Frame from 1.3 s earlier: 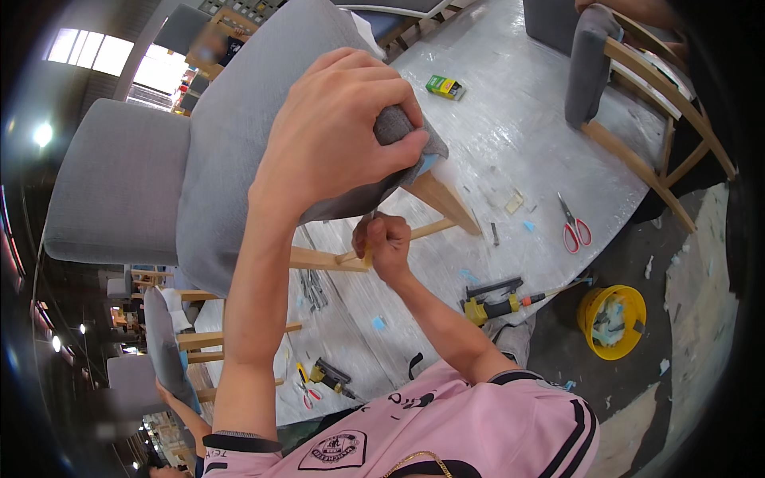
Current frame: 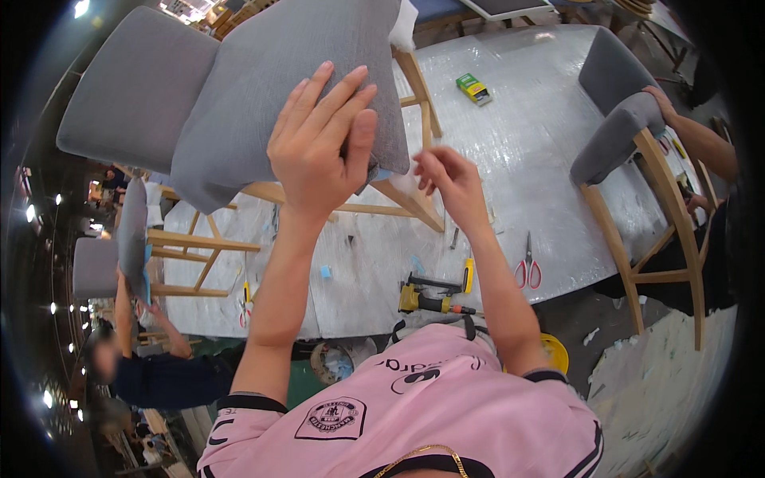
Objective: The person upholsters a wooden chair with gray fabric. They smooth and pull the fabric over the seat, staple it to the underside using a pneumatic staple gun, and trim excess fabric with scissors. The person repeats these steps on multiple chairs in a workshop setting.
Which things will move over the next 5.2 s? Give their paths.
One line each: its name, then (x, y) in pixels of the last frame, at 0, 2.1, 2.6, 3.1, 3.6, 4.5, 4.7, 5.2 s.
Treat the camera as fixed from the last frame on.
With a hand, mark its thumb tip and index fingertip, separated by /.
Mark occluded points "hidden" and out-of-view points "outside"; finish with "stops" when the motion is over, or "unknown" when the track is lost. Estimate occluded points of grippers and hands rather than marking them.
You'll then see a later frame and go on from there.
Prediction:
wooden chair with gray fabric: (281, 119) (316, 132) (291, 136) (279, 138) (307, 107) (301, 95) (285, 99) (295, 78)
left hand: (366, 116)/(365, 93) (374, 199)/(385, 209) (407, 158)/(393, 147) (410, 156)/(394, 130) (388, 172)/(363, 160) (344, 184)/(339, 174) (344, 186)/(334, 172) (371, 185)/(352, 165)
right hand: (423, 155)/(415, 163) (404, 179)/(405, 206) (418, 153)/(417, 180) (302, 176)/(281, 86) (217, 220)/(197, 197) (394, 140)/(395, 84) (343, 30)/(338, 4) (267, 133)/(272, 123)

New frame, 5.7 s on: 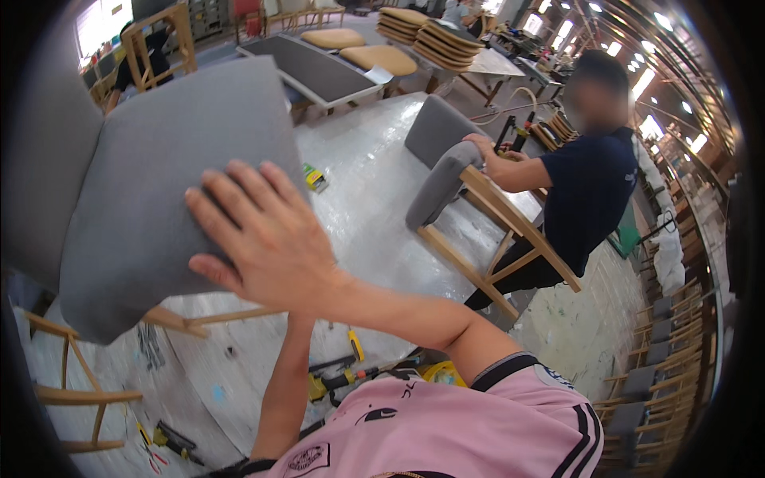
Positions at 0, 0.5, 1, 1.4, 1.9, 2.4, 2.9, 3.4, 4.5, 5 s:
wooden chair with gray fabric: (179, 197) (197, 208) (178, 212) (205, 216) (207, 228) (226, 243) (219, 244) (212, 236) (176, 214) (184, 211)
left hand: (311, 253)/(263, 247) (319, 250)/(270, 231) (296, 258)/(248, 236) (281, 268)/(240, 245) (270, 280)/(241, 257) (287, 280)/(281, 279) (286, 285)/(255, 277) (284, 272)/(257, 264) (298, 254)/(277, 252) (289, 263)/(273, 260)
right hand: (201, 264)/(200, 197) (117, 315)/(96, 247) (234, 285)/(228, 245) (326, 259)/(320, 265) (302, 247)/(305, 270) (307, 253)/(317, 284) (309, 257)/(320, 284) (308, 257)/(318, 283) (355, 314)/(351, 306) (347, 321)/(347, 313)

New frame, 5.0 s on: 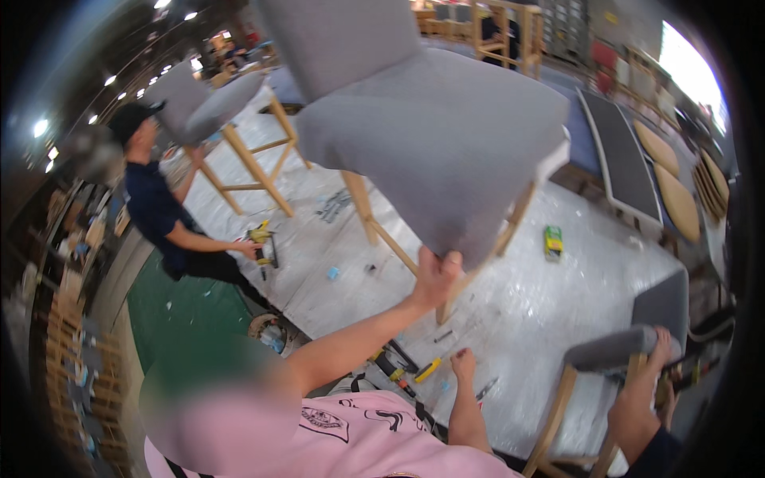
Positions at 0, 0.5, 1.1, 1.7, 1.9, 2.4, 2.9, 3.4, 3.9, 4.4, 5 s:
wooden chair with gray fabric: (430, 149) (441, 161) (441, 158) (433, 157) (419, 154) (386, 142) (390, 121) (411, 149) (416, 152) (434, 150) (466, 149)
yellow pneumatic staple gun: (392, 363) (392, 363) (392, 363) (392, 363) (392, 363) (392, 363) (397, 363) (532, 297) (516, 277) (440, 324) (429, 290)
small tan card: hidden (519, 257) (487, 243) (503, 264) (482, 332) hidden hidden hidden hidden hidden hidden
left hand: (457, 252)/(454, 241) (462, 246)/(458, 235) (464, 246)/(462, 231) (458, 247)/(452, 227) (451, 244)/(443, 222) (397, 226)/(407, 218) (407, 207)/(416, 196) (449, 241)/(437, 216) (445, 242)/(438, 219) (466, 256)/(463, 246) (474, 271)/(483, 259)
right hand: (452, 356)/(460, 353) (515, 271)/(525, 255) (485, 254)/(497, 242) (504, 270)/(505, 263) (473, 337)/(478, 336) (379, 374)/(382, 370) (389, 378)/(405, 363) (501, 313)/(509, 296) (492, 294)/(501, 271) (413, 328)/(449, 298) (418, 289)/(442, 283)

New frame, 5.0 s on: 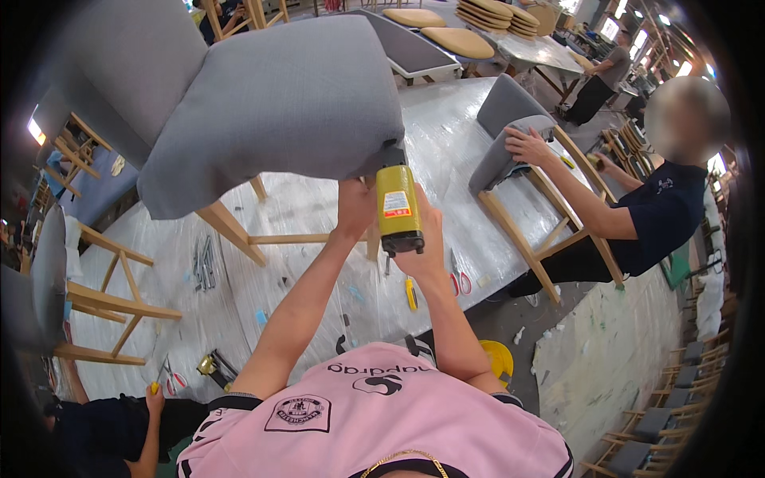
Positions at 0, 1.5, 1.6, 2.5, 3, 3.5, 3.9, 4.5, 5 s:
wooden chair with gray fabric: (275, 119) (289, 105) (289, 105) (380, 89) (320, 264) (248, 138) stops
yellow pneumatic staple gun: (398, 206) (423, 268) stops
left hand: (387, 182)/(382, 171) (357, 342)/(354, 344) (360, 362)/(358, 364) unknown
right hand: (380, 221)/(394, 198) (418, 290)/(413, 282) (412, 287)/(408, 277) (374, 133)/(363, 126) (320, 217)/(306, 217) (368, 206)/(363, 193) (324, 231)/(309, 220) (311, 205)/(297, 207) (414, 273)/(412, 271)

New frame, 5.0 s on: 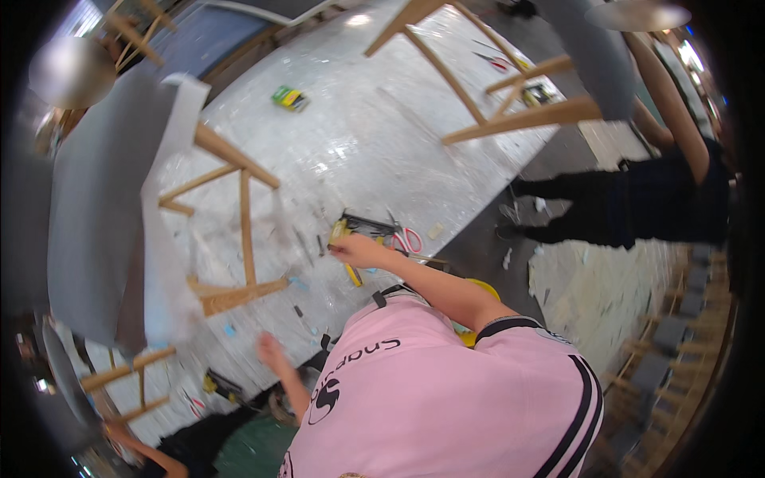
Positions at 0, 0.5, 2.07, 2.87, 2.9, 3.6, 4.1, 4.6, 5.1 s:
yellow pneumatic staple gun: (365, 231) (365, 231) (355, 238) (394, 204) stops
red and white scissors: (404, 237) (404, 237) (404, 237) (409, 239) (408, 238) (410, 232) (286, 277) (206, 307) (207, 304)
left hand: (272, 344)/(264, 339) (300, 310)/(297, 312) (353, 338)/(353, 341) (356, 317)/(354, 316) (357, 314)/(355, 314) (301, 331)/(304, 325) (182, 317)/(182, 308) (172, 316)/(185, 313) (173, 312)/(186, 312)
right hand: (336, 258)/(336, 254) (458, 271)/(458, 269) (368, 256)/(370, 243) (391, 268)/(391, 263) (394, 265)/(394, 260) (412, 254)/(417, 243) (287, 297)/(267, 268) (219, 330)/(187, 294) (214, 319)/(199, 297)

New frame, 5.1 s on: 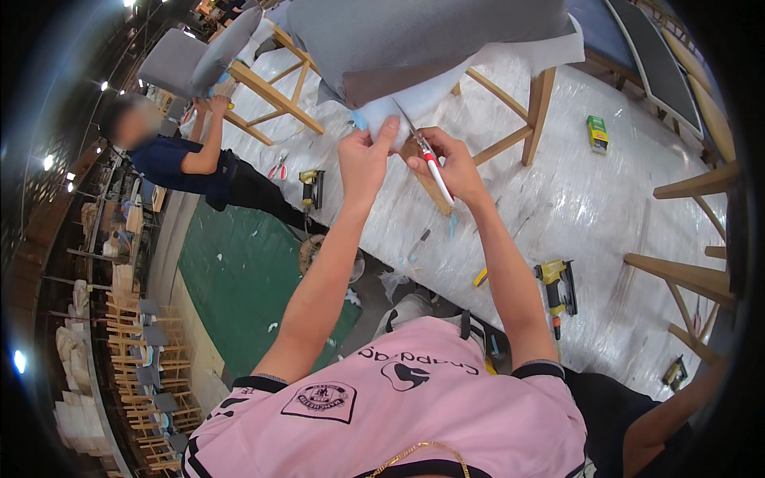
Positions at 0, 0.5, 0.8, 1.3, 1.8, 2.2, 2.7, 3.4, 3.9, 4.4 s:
red and white scissors: (424, 152) (426, 151) (446, 153) (479, 103) (478, 93) (450, 87) (445, 84) (474, 293) (469, 340) (456, 418)
piece of white and blue padding: (380, 119) (381, 118) (392, 124) (370, 127) (396, 134) (394, 133) (396, 130) (427, 280) (446, 344) hidden
left hand: (393, 119)/(395, 131) (393, 119)/(394, 131) (387, 111)/(393, 110) (348, 103)/(372, 101) (371, 109)/(381, 107) (391, 116)/(399, 118) (402, 117)/(412, 123) (430, 286)/(423, 283) (437, 338)/(448, 319) (303, 332)/(300, 331)
right hand: (405, 162)/(415, 138) (405, 156)/(414, 144) (426, 159)/(434, 142) (462, 120)/(483, 123) (466, 119)/(471, 102) (447, 126)/(457, 96) (449, 119)/(450, 84) (459, 291)/(469, 277) (459, 346)/(472, 339) (452, 418)/(453, 421)

